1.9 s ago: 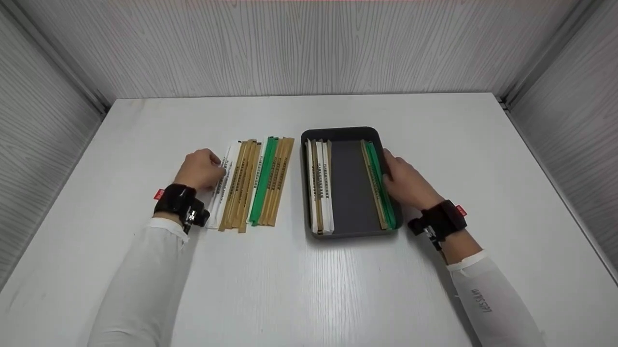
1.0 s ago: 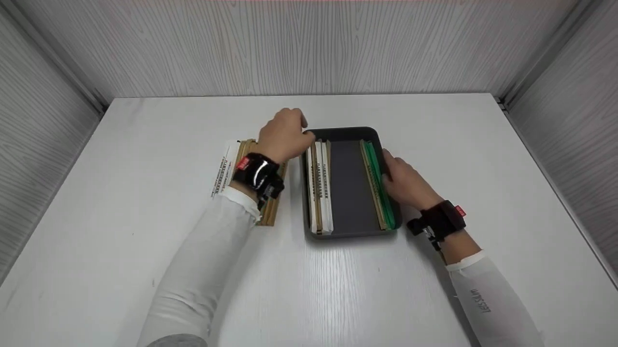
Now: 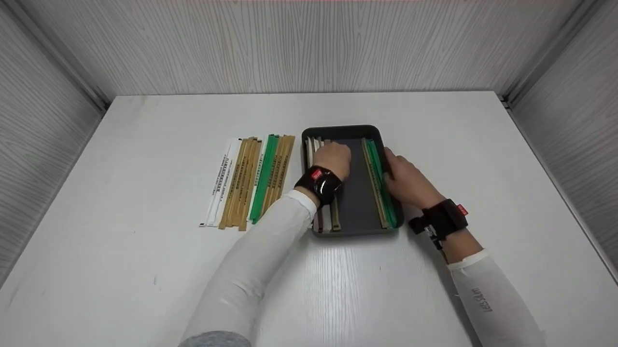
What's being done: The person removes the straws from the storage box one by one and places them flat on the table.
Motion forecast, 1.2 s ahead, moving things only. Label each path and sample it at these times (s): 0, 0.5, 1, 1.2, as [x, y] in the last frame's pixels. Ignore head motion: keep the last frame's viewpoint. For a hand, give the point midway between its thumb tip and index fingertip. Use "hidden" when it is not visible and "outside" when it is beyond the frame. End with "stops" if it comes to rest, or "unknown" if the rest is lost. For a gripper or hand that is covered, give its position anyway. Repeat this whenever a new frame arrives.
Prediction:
brown paper-wrapped straw: [334, 189] [338, 187] [356, 174] [355, 156]
left hand: [336, 164] [343, 165] [361, 150] [356, 135]

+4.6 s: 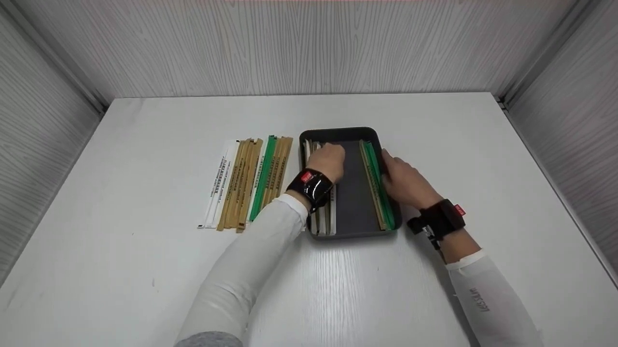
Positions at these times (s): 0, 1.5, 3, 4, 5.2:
white paper-wrapped straw: [333, 190] [350, 164] [284, 181] stops
left hand: [332, 162] [351, 140] [283, 162] [287, 150] [331, 162]

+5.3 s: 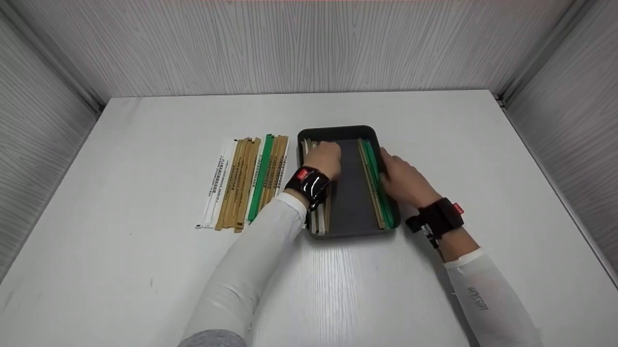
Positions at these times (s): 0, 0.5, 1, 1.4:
brown paper-wrapped straw: [329, 187] [335, 185] [348, 168] [350, 140]
left hand: [330, 162] [338, 168] [349, 146] [348, 119]

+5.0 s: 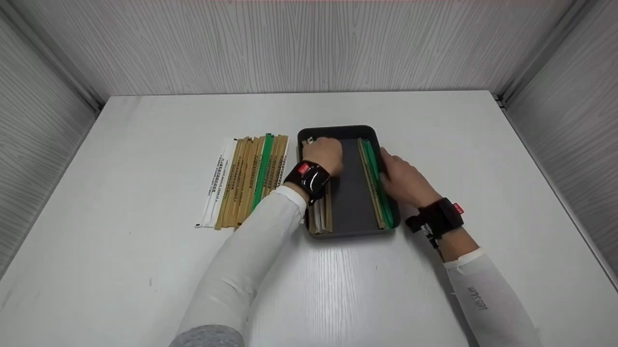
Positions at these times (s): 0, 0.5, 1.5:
brown paper-wrapped straw: [328, 187] [328, 187] [346, 171]
left hand: [332, 162] [331, 161] [345, 150]

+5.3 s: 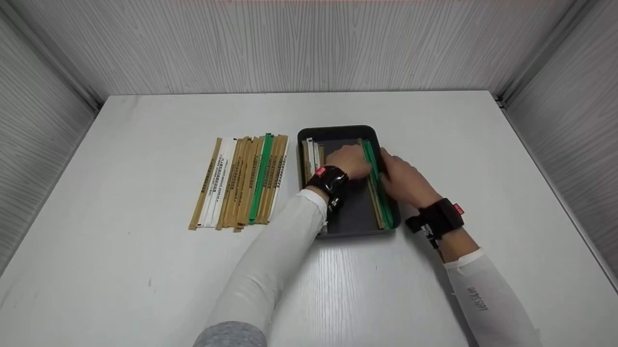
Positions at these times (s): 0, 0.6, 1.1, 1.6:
brown paper-wrapped straw: [371, 185] [362, 184] [349, 183] [350, 171]
left hand: [362, 161] [359, 163] [353, 164] [351, 155]

